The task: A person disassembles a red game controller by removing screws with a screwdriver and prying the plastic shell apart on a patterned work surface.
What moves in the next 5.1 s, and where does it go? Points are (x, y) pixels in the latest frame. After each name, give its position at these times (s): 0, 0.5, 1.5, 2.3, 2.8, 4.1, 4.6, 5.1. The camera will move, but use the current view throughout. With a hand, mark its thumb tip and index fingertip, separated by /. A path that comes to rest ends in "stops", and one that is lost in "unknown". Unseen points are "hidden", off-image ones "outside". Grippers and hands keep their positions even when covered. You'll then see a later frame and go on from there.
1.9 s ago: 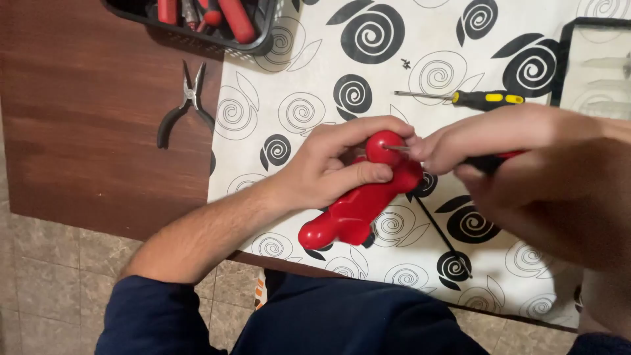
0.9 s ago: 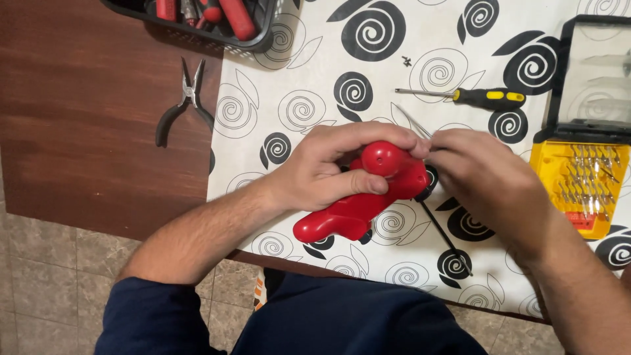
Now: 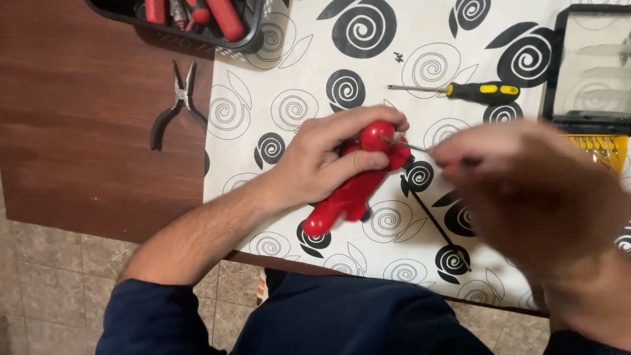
red and black screwdriver: (458, 158) (497, 120) (405, 174) (403, 169) (459, 144) (408, 189) (443, 154) (393, 162)
left hand: (384, 158)/(397, 118) (387, 158)/(399, 116) (383, 145)/(391, 106) (377, 140)/(386, 101) (385, 156)/(395, 118) (384, 161)/(395, 119) (388, 162)/(396, 125) (382, 150)/(391, 112)
right hand: (444, 155)/(438, 163) (491, 101)/(536, 101) (387, 199)/(418, 214) (419, 199)/(389, 194) (437, 126)/(468, 126) (401, 227)/(409, 229) (418, 145)/(416, 171) (386, 187)/(389, 187)

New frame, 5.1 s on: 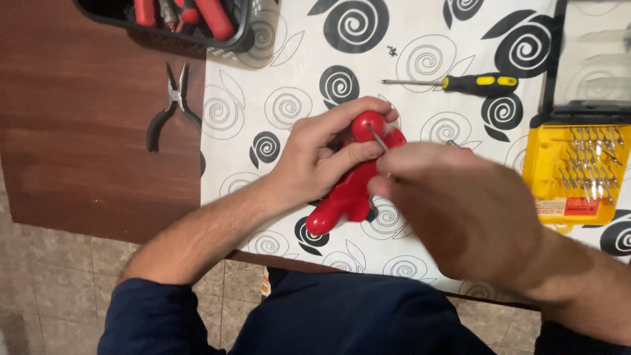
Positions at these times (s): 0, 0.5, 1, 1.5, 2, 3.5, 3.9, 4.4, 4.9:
red game controller: (353, 181) (362, 185) (354, 182) (357, 177) (347, 194) (344, 195) (343, 194) (344, 182) (340, 168)
red and black screwdriver: (390, 158) (459, 124) (393, 147) (437, 160) (546, 114) (530, 120) (452, 182) (415, 169) (408, 142)
left hand: (378, 146)/(386, 107) (382, 153)/(390, 115) (382, 150)/(385, 110) (377, 145)/(381, 99) (372, 180)/(388, 135) (372, 177)/(381, 126) (374, 175)/(383, 123) (377, 153)/(383, 109) (368, 126)/(375, 86)
right hand: (383, 183)/(387, 183) (419, 113)/(482, 100) (391, 173)/(377, 185) (432, 172)/(448, 206) (597, 113)/(549, 123) (536, 142)/(525, 112) (499, 214)/(474, 175) (426, 205)/(435, 190) (428, 170)/(412, 136)

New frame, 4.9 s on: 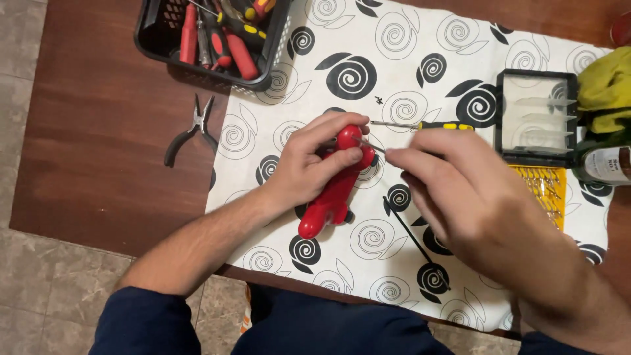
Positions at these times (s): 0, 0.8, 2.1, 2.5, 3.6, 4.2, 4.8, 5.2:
red game controller: (337, 183) (340, 191) (339, 207) (337, 210) (337, 189) (342, 192) (343, 201) (343, 201)
red and black screwdriver: (392, 155) (396, 162) (478, 192) (471, 181) (390, 168) stops
left hand: (361, 150)/(367, 121) (366, 160)/(371, 126) (354, 188)/(375, 150) (356, 194)/(374, 155) (361, 167)/(373, 132) (358, 167)/(385, 135) (367, 175)/(387, 144) (368, 174)/(388, 149)
right hand: (408, 175)/(395, 147) (422, 158)/(398, 149) (485, 184)/(533, 166) (472, 172)/(497, 148) (430, 170)/(427, 139) (428, 183)/(424, 154) (425, 186)/(419, 151) (427, 186)/(424, 154)

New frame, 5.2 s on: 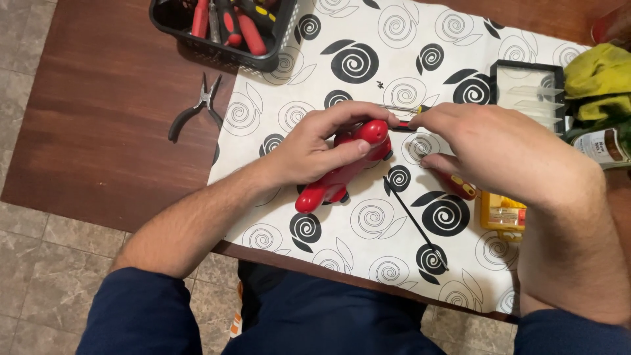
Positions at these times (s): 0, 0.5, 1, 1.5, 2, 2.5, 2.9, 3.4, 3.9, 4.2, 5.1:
red game controller: (345, 169) (345, 169) (345, 167) (344, 166) (342, 164) (339, 168) (342, 164) (351, 158) (375, 154) (377, 153) (386, 139)
red and black screwdriver: (395, 126) (395, 126) (395, 126) (395, 126) (395, 126) (398, 123) (399, 121) (456, 127) (403, 125) (404, 131) (429, 123)
left hand: (371, 141)/(390, 117) (369, 142)/(389, 117) (369, 139)/(389, 115) (367, 138)/(387, 113) (356, 128)/(380, 103) (356, 129)/(380, 102) (358, 137)/(383, 108) (359, 142)/(362, 104) (377, 152)/(367, 109) (378, 152)/(373, 97) (382, 167)/(381, 102)
right hand: (425, 164)/(422, 136) (422, 166)/(419, 135) (422, 165)/(420, 135) (423, 165)/(419, 135) (406, 160)/(394, 118) (388, 138)/(392, 126) (399, 130)/(407, 125) (442, 135)/(441, 129) (360, 167)/(378, 120) (370, 166)/(384, 117) (378, 153)/(397, 113)

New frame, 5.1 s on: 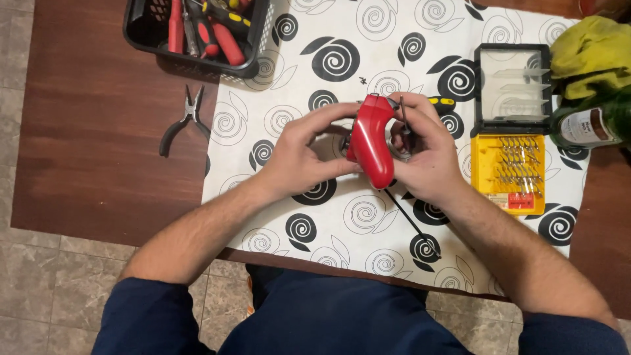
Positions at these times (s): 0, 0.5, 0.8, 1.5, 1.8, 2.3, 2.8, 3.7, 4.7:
red game controller: (371, 140) (359, 154) (354, 135) (354, 127) (370, 150) (372, 153) (365, 146) (352, 136) (361, 129)
red and black screwdriver: (405, 130) (417, 122) (397, 144) (398, 143) (409, 134) (405, 135) (407, 133) (399, 138) (420, 123)
left hand: (368, 168)/(363, 106) (366, 176)/(363, 117) (363, 154)/(349, 99) (356, 146)/(341, 91) (368, 176)/(359, 121) (367, 177)/(366, 122) (363, 168)/(358, 109) (363, 153)/(361, 136) (345, 140)/(336, 101)
right hand: (365, 153)/(381, 112) (389, 141)/(388, 113) (372, 177)/(374, 132) (369, 186)/(373, 135) (371, 216)/(394, 97) (368, 211)/(386, 111) (364, 206)/(387, 107) (362, 165)/(380, 122) (391, 139)/(399, 119)

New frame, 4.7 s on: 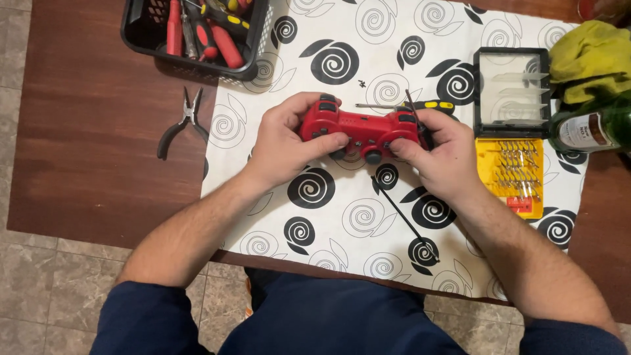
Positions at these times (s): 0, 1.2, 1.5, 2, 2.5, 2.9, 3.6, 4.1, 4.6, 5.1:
red game controller: (360, 130) (357, 136) (358, 144) (363, 154) (365, 154) (371, 151) (372, 151) (376, 147) (375, 127) (319, 95)
red and black screwdriver: (419, 125) (419, 133) (422, 145) (427, 149) (431, 151) (441, 147) (432, 157) (423, 168) (397, 180) (346, 204)
left hand: (343, 141)/(334, 102) (350, 154)/(331, 99) (351, 159)/(329, 102) (354, 160)/(335, 108) (348, 175)/(338, 118) (348, 177)/(353, 128) (351, 172)/(358, 131) (358, 187)/(369, 146) (372, 167)/(370, 132) (304, 84)/(315, 71)
right hand: (390, 140)/(398, 120) (379, 157)/(397, 127) (381, 167)/(397, 133) (383, 186)/(393, 141) (389, 188)/(400, 143) (399, 185)/(411, 137) (378, 170)/(397, 134) (387, 163)/(395, 145) (380, 167)/(391, 150) (343, 198)/(339, 193)

